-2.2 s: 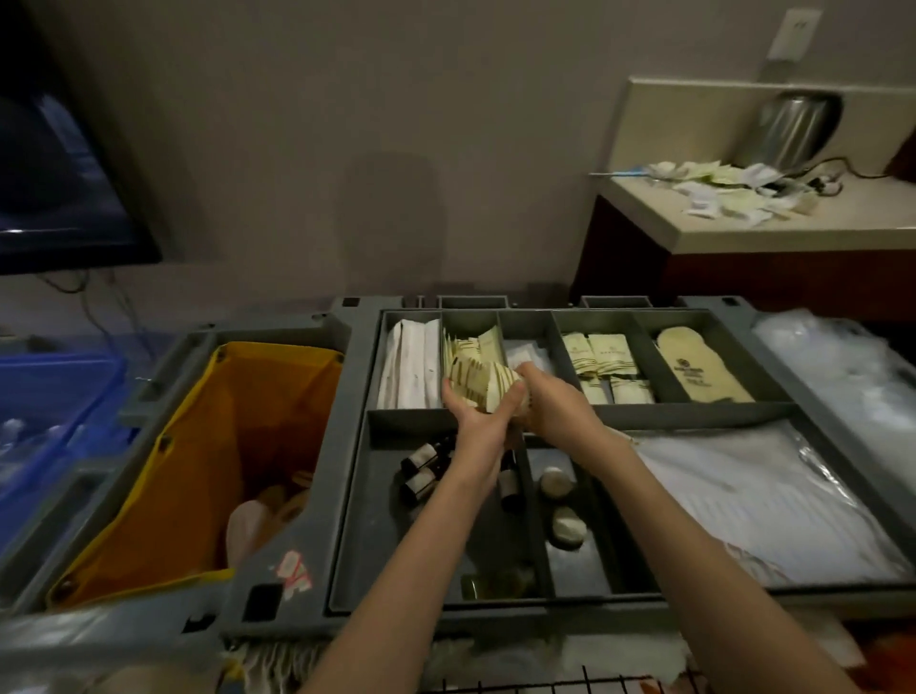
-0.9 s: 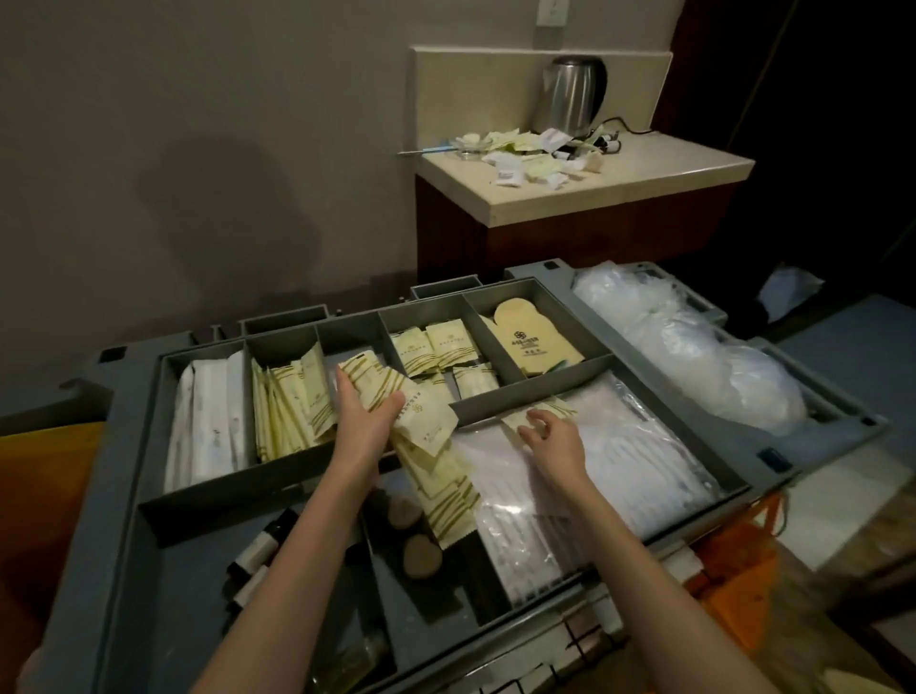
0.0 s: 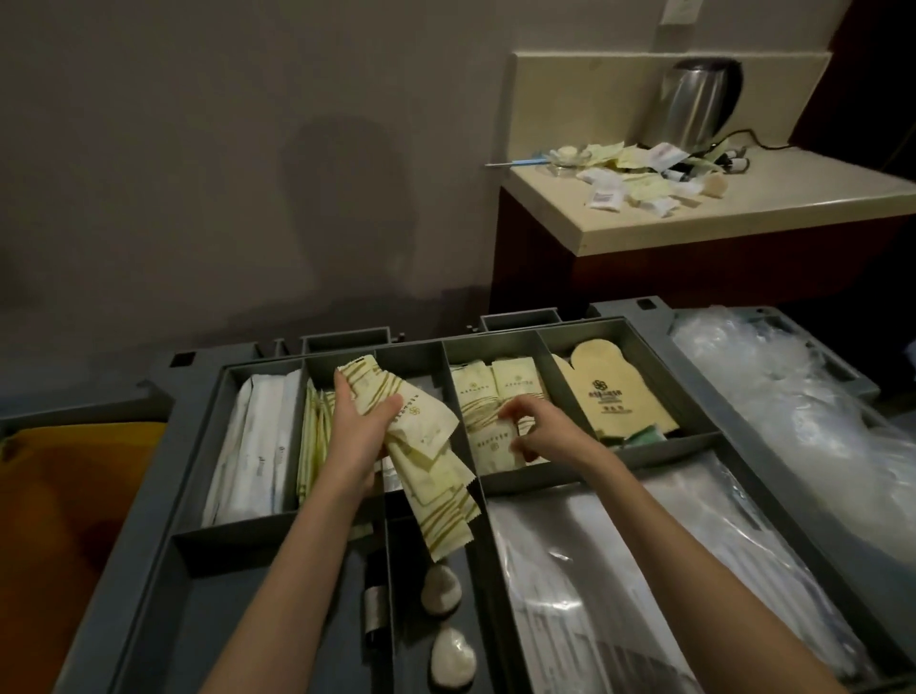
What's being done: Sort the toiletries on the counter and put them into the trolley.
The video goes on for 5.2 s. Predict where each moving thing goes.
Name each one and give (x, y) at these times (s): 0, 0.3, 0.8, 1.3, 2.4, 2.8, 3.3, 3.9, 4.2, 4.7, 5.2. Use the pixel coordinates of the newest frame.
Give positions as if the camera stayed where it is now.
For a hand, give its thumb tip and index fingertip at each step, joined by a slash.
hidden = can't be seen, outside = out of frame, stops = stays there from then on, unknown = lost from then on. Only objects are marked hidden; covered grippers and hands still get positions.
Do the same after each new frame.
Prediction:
bunch of long yellow packets: (418, 461) (417, 462) (484, 452) (453, 447) (317, 471) (285, 455) (272, 442) (276, 442) (259, 448) (332, 410) (329, 435)
small yellow sachet: (422, 418) (423, 418) (485, 401) (548, 428) (529, 438) stops
long yellow packet: hidden hidden hidden hidden hidden (277, 423) (332, 412) hidden hidden hidden hidden
long yellow packet: hidden hidden hidden hidden hidden hidden hidden (300, 414) (318, 425) hidden hidden
dark bottle with white label: (275, 606) (275, 606) (275, 606) (275, 606) (275, 606) (275, 606) (275, 606) (275, 606) (275, 606) (275, 606) (295, 582)
left hand: (398, 397)/(342, 367) (400, 396)/(368, 379) (467, 376)/(466, 377) (460, 401)/(429, 377) (292, 429)/(264, 405) (279, 409)/(211, 384) (246, 404)/(182, 370) (241, 407)/(190, 379) (231, 420)/(206, 380) (257, 422)/(254, 377) (324, 582)/(326, 544)
right hand: (511, 440)/(497, 414) (498, 449)/(488, 427) (481, 388)/(478, 373) (551, 423)/(552, 420) (338, 404)/(335, 389) (261, 454)/(288, 409) (330, 404)/(346, 370) (321, 429)/(324, 391) (322, 415)/(323, 401) (319, 427)/(324, 402) (356, 570)/(361, 542)

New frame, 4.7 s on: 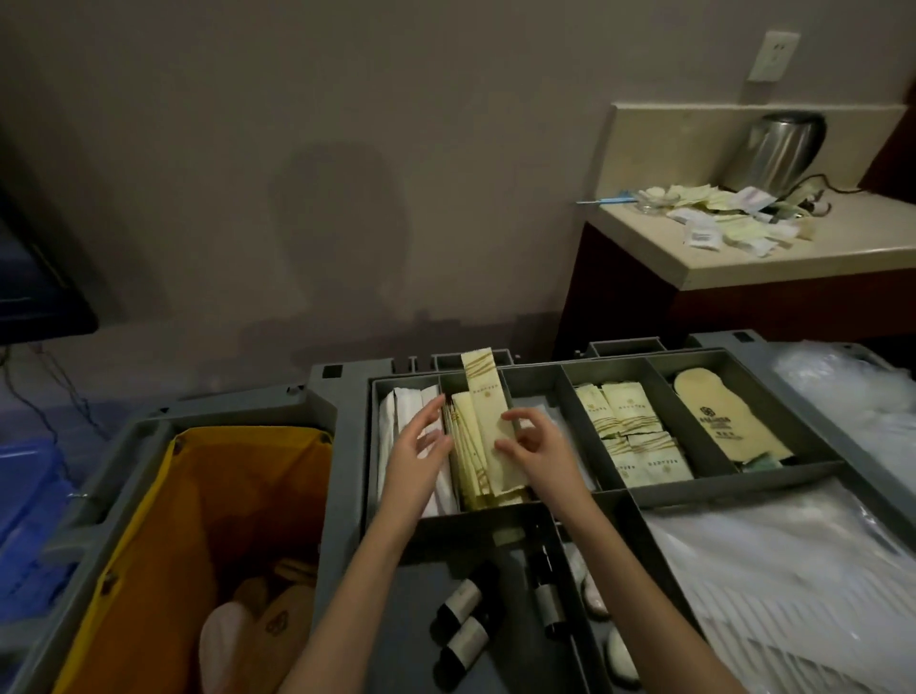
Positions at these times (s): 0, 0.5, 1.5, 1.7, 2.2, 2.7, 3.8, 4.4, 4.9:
bunch of long yellow packets: (494, 424) (485, 445) stops
dark bottle with white label: (464, 601) (470, 577) (475, 548) (472, 543) (478, 552) (500, 534) (491, 527) (503, 528) (504, 531)
dark bottle with white label: (467, 644) (467, 644) (467, 644) (467, 644) (495, 616) (524, 527) (516, 526) (527, 522) (528, 526)
dark bottle with white label: (548, 601) (547, 594) (543, 588) (544, 595) (542, 552) (551, 516) stops
left hand: (450, 430)/(443, 390) (498, 579)/(490, 545) (486, 532)/(480, 501) (488, 537)/(482, 503) (518, 622)/(502, 569) (521, 531)/(514, 498) (500, 538)/(494, 495) (516, 517)/(511, 497) (514, 519)/(506, 496)
right hand: (497, 438)/(499, 415) (535, 569)/(533, 544) (533, 590)/(530, 538) (527, 595)/(525, 550) (533, 548)/(535, 513) (537, 519)/(528, 497) (533, 526)/(532, 503) (541, 522)/(532, 499) (539, 519)/(532, 494)

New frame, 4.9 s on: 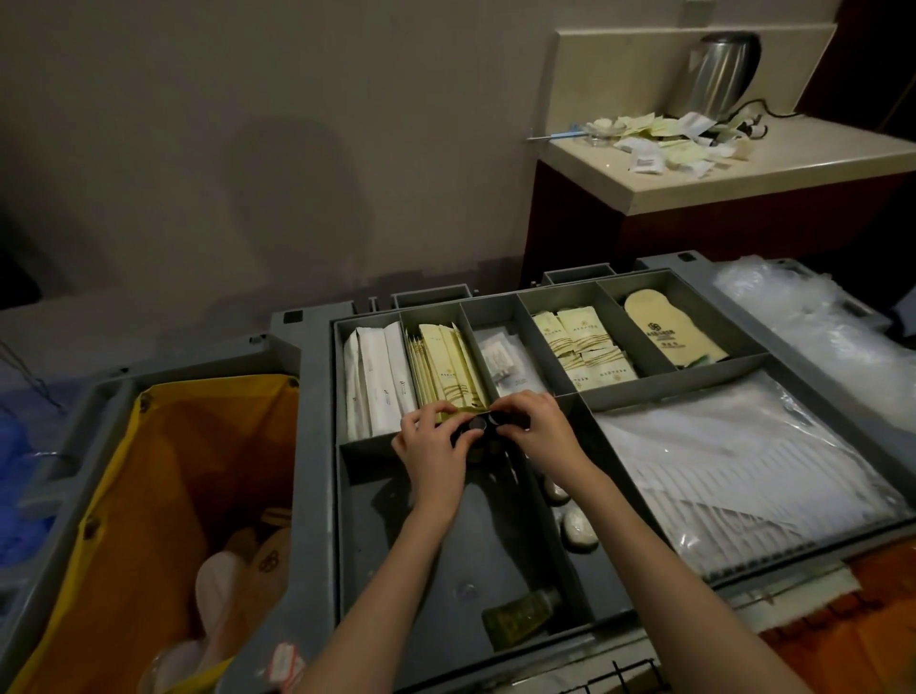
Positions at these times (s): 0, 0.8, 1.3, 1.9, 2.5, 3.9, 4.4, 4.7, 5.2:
dark bottle with white label: hidden hidden hidden (754, 133) (754, 133) (750, 131) (745, 136) (744, 135) (743, 150)
dark bottle with white label: hidden hidden hidden (751, 126) (751, 126) (751, 125) (743, 132) (747, 128) (741, 144)
dark bottle with white label: hidden hidden hidden (758, 120) (758, 120) hidden (763, 111) (780, 116) (755, 123)
left hand: (474, 426)/(467, 408) outside outside outside outside (779, 106)/(771, 107) (771, 109)/(758, 109) (779, 109)/(752, 116) (778, 119)/(755, 131)
right hand: (499, 424)/(491, 404) outside outside outside outside (777, 119)/(771, 111) (767, 114)/(760, 106) (778, 109)/(774, 111) (760, 123)/(750, 119)

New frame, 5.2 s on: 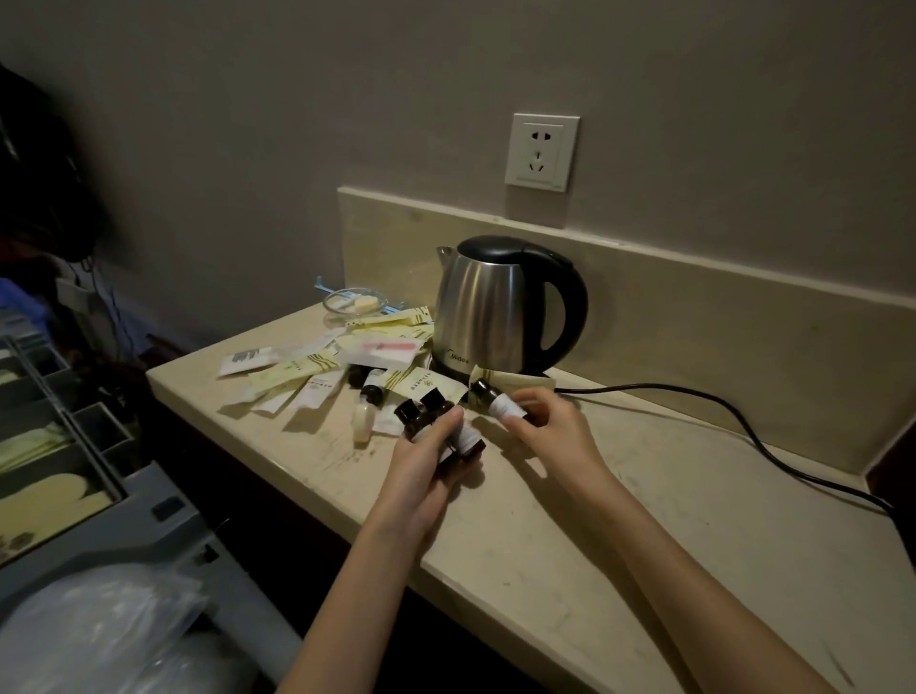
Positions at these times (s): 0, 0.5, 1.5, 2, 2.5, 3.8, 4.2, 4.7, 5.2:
dark bottle with white label: (422, 432) (405, 429) (346, 446) (356, 452) (357, 453) outside outside outside outside
dark bottle with white label: (454, 426) (433, 423) (374, 437) (385, 440) (391, 446) outside outside outside outside
dark bottle with white label: (502, 406) (458, 427) (390, 438) (394, 441) (397, 453) hidden outside hidden hidden
small yellow sachet: (512, 382) (496, 425) (429, 413) (426, 423) (470, 437) hidden outside outside outside
left hand: (469, 415)/(461, 416) (447, 408)/(451, 412) (376, 421)/(384, 417) (379, 421)/(387, 421) (382, 433)/(397, 429) unknown
right hand: (501, 412)/(505, 395) (492, 415)/(496, 385) (405, 427)/(406, 368) (418, 433)/(396, 384) (440, 433)/(426, 407) unknown

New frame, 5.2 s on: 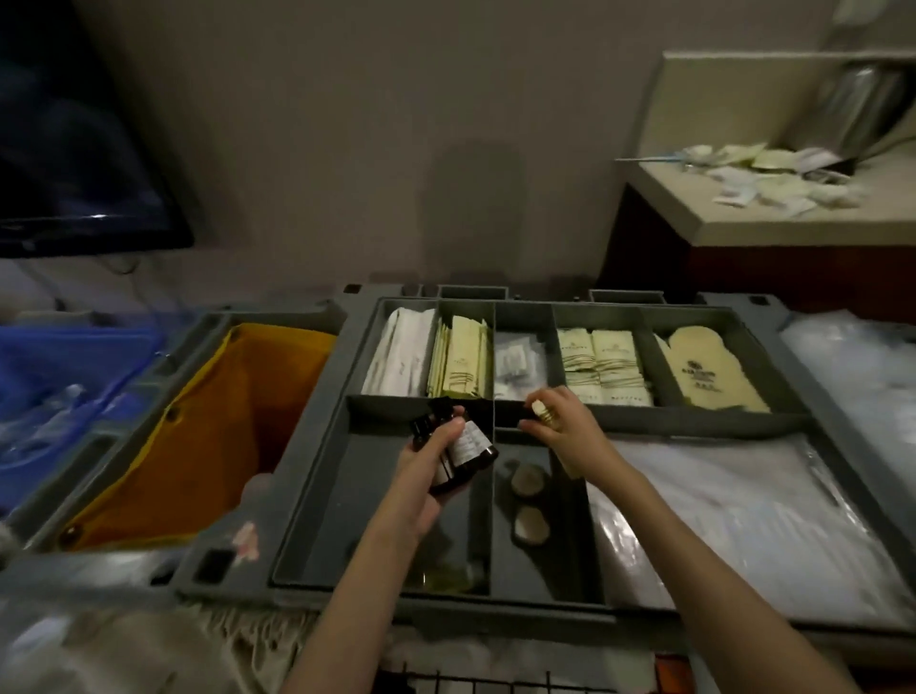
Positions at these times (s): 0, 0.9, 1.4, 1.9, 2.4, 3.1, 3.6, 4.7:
dark bottle with white label: (435, 455) (520, 365) (533, 358) (513, 365) (387, 397) (335, 416) (334, 414) (322, 401)
dark bottle with white label: (464, 441) (550, 346) (565, 336) (543, 344) (396, 386) (335, 413) (334, 411) (318, 400)
dark bottle with white label: hidden hidden hidden hidden (435, 391) (419, 416) (413, 417) (395, 416)
small yellow sachet: (545, 416) (623, 365) (632, 389) (626, 389) stops
left hand: (464, 428)/(459, 421) (546, 347)/(538, 347) (559, 341)/(548, 344) (540, 346)/(537, 348) (420, 385)/(429, 378) (369, 407)/(373, 395) (371, 408)/(373, 394) (357, 410)/(345, 375)
right hand: (519, 422)/(522, 406) (630, 361)/(619, 324) (628, 375)/(617, 358) (553, 356)/(549, 333) (428, 401)/(422, 367) (417, 414)/(418, 391) (412, 406)/(411, 383) (402, 401)/(402, 386)

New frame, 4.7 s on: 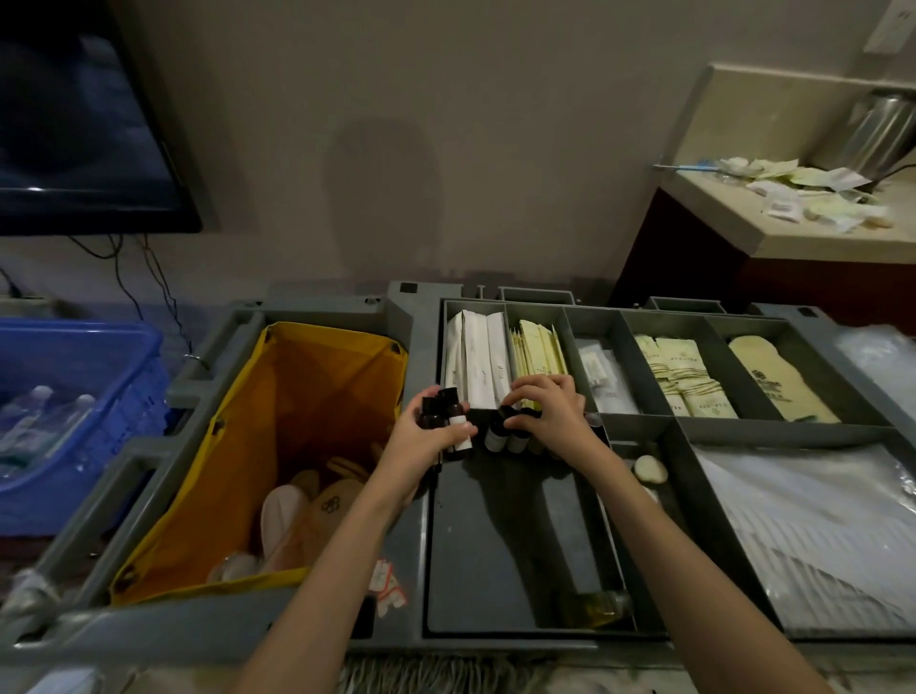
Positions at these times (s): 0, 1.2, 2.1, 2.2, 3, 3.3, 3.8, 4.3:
dark bottle with white label: (432, 419) (418, 405) (456, 405) (457, 411) (476, 437) hidden hidden hidden
dark bottle with white label: (455, 422) (478, 435) (482, 434) (482, 434) (482, 434) hidden hidden hidden
dark bottle with white label: (497, 432) (497, 437) (496, 432) (496, 432) (517, 437) hidden hidden hidden
left hand: (478, 430)/(444, 388) (460, 407)/(443, 400) (463, 396)/(463, 369) (464, 402)/(465, 377) (493, 387)/(491, 348) (646, 339)/(646, 296) (863, 257)/(856, 226) (857, 210)/(833, 191)
right hand: (505, 415)/(501, 399) (485, 414)/(484, 401) (487, 420)/(484, 390) (495, 421)/(491, 392) (539, 405)/(544, 364) (682, 355)/(688, 318) outside (872, 201)/(891, 179)

